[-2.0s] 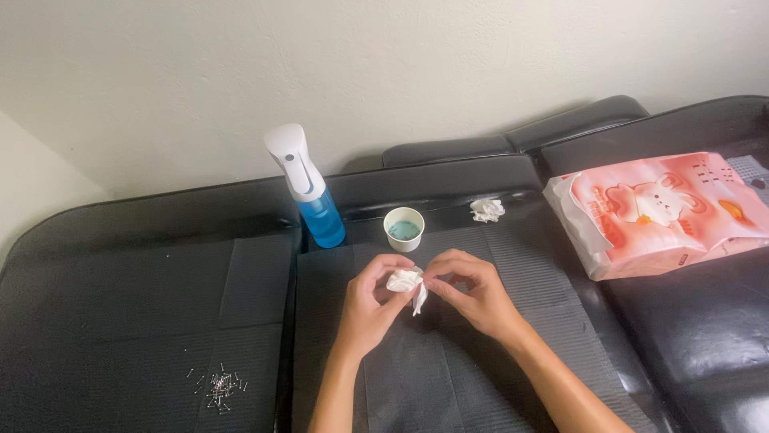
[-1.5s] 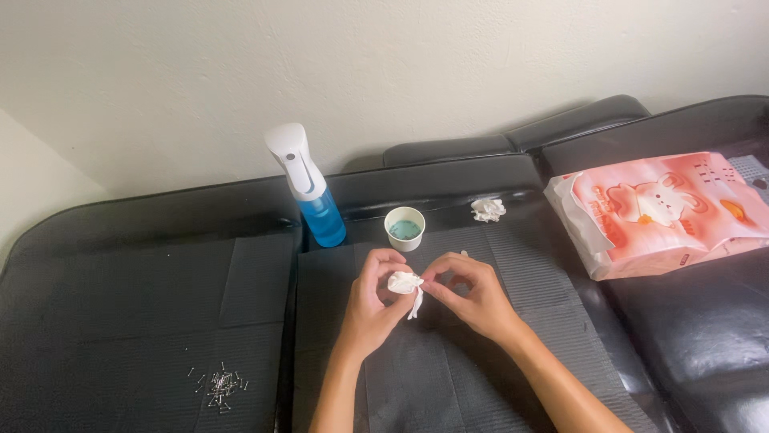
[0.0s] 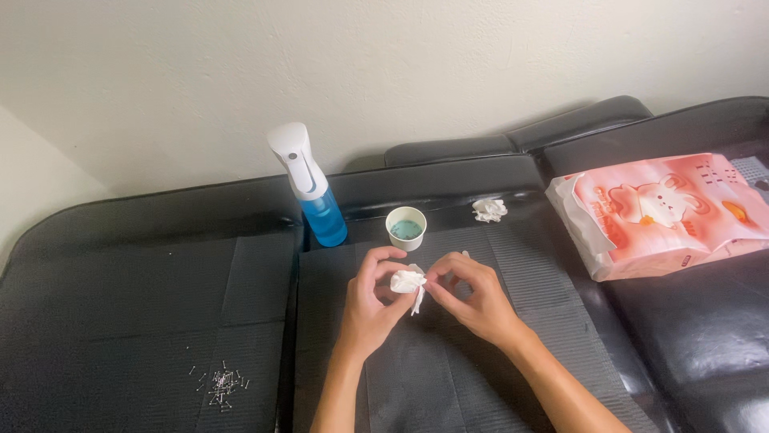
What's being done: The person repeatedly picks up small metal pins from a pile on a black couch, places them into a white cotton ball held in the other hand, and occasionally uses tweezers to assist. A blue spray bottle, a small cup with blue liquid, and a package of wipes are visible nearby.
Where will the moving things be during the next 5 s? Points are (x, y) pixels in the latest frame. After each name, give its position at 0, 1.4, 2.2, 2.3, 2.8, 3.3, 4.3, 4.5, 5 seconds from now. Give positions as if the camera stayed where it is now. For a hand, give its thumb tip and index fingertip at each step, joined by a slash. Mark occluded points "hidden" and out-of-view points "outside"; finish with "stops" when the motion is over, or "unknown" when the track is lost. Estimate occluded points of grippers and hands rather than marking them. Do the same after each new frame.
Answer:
right hand: (426, 286)/(426, 285) (428, 280)/(429, 278) (429, 281)/(430, 279) (428, 282)/(430, 281) (428, 282)/(430, 281) (427, 284)/(429, 283) (440, 271)/(429, 268) (441, 270)/(430, 270) (432, 277)/(429, 274)

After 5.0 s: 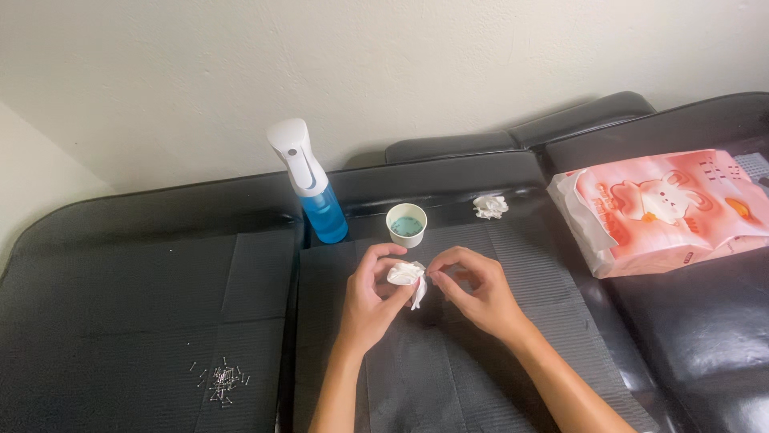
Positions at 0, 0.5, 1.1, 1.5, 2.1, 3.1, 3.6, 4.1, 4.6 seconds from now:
crumpled white tissue: (407, 277) (406, 277) (404, 275) (392, 269) (334, 272) (145, 421) (365, 272) stops
metal tweezers: hidden hidden hidden hidden (479, 286) (479, 286) (478, 285) (477, 257) (423, 184)
small metal pin: (428, 274) (434, 267) (441, 258) (446, 252) (442, 257) hidden hidden hidden hidden
left hand: (418, 283)/(404, 252) (417, 282)/(401, 256) (418, 282)/(397, 254) (400, 273)/(381, 245) (338, 276)/(340, 254) (135, 418)/(143, 400) (363, 266)/(366, 256) (363, 271)/(367, 258) (369, 271)/(372, 258)
right hand: (432, 274)/(429, 271) (425, 279)/(422, 276) (427, 281)/(424, 278) (450, 255)/(449, 253) (448, 261)/(446, 259) (253, 362)/(251, 364) (474, 274)/(489, 280) (471, 248)/(481, 264) (419, 190)/(417, 197)

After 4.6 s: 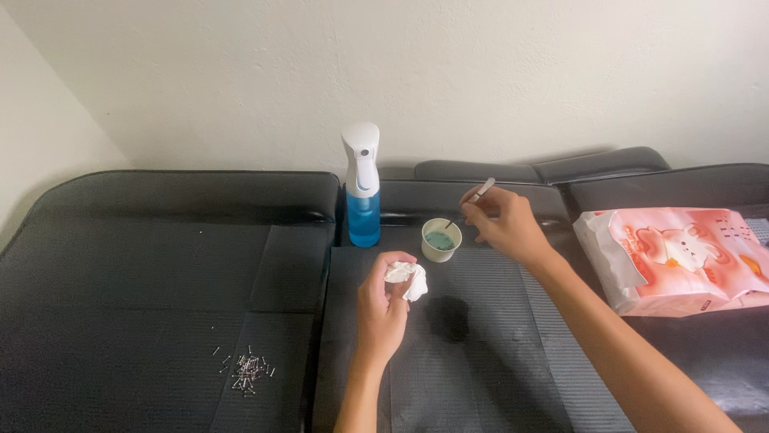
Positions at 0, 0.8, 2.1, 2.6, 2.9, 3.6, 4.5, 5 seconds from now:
metal tweezers: (470, 202) (449, 220) (526, 266) (556, 291) (599, 275) stops
right hand: (465, 207)/(460, 214) (452, 226)/(459, 229) (475, 280)/(479, 283) (500, 309)/(499, 296) (494, 285)/(501, 290) (481, 291)/(482, 298) (476, 296)/(478, 304) (463, 303)/(457, 302)

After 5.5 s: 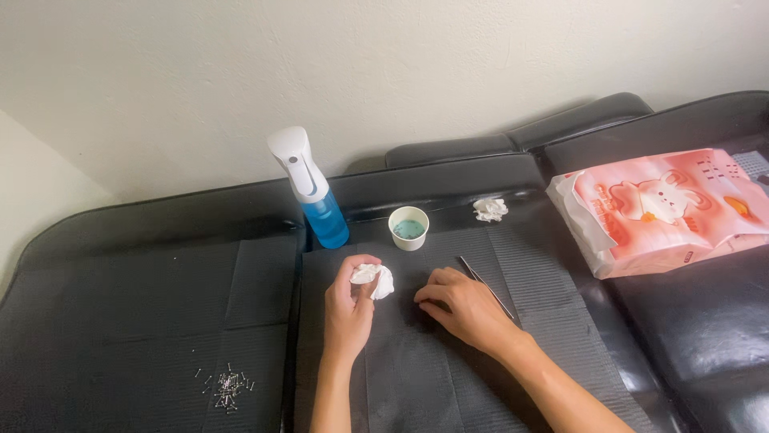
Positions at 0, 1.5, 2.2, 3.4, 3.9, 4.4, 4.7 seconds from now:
crumpled white tissue: (375, 279) (407, 298) (408, 296) (407, 297) (405, 292) (401, 287) (401, 287)
left hand: (374, 278)/(379, 268) (416, 304)/(406, 279) (419, 298)/(406, 277) (421, 299)/(405, 276) (418, 295)/(398, 273) (414, 291)/(393, 267) (413, 290)/(390, 266)
right hand: (422, 306)/(418, 305) (425, 301)/(426, 298) (427, 299)/(428, 299) (426, 297)/(428, 297) (428, 292)/(426, 295) (423, 295)/(422, 288) (422, 293)/(421, 287)

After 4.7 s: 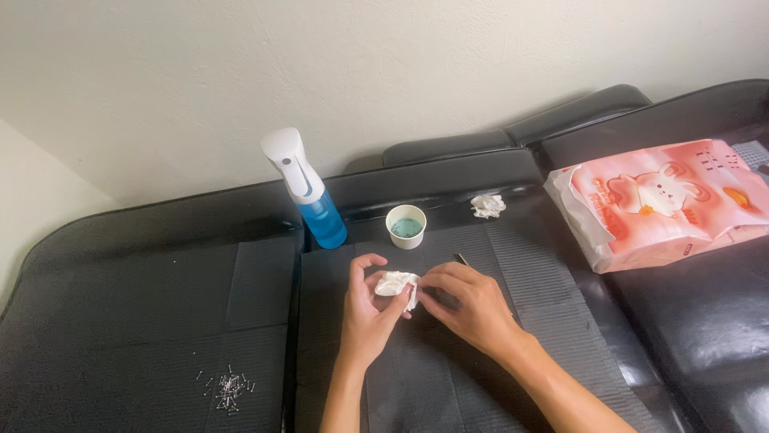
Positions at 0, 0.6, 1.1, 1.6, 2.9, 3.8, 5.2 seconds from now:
left hand: (410, 289)/(387, 265) (408, 289)/(386, 259) (418, 294)/(394, 255) (410, 289)/(389, 250) (411, 296)/(419, 275) (421, 293)/(415, 290) (415, 299)/(419, 281)
right hand: (419, 292)/(418, 286) (420, 291)/(418, 286) (426, 294)/(427, 285) (418, 293)/(422, 285) (428, 281)/(426, 284) (428, 286)/(428, 291) (434, 283)/(434, 289)

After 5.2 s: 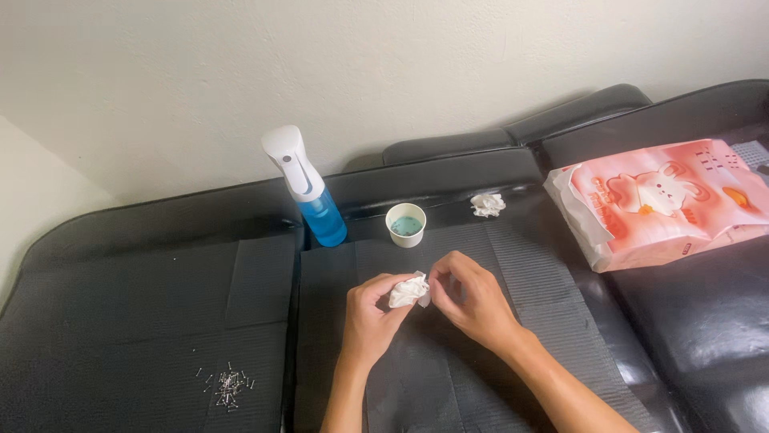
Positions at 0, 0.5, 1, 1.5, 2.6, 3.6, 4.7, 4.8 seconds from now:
crumpled white tissue: (410, 291) (410, 290) (409, 290) (410, 290) (409, 290) (388, 283) (157, 426) (158, 429)
left hand: (415, 296)/(419, 278) (412, 297)/(419, 279) (412, 297)/(417, 280) (412, 297)/(418, 280) (416, 296)/(418, 281) (400, 284)/(399, 271) (167, 419)/(174, 414) (165, 423)/(173, 418)
right hand: (434, 280)/(434, 286) (433, 281)/(434, 284) (433, 281)/(434, 286) (434, 281)/(435, 286) (430, 290)/(431, 290) (457, 263)/(456, 269) (251, 371)/(257, 378) (248, 373)/(254, 382)

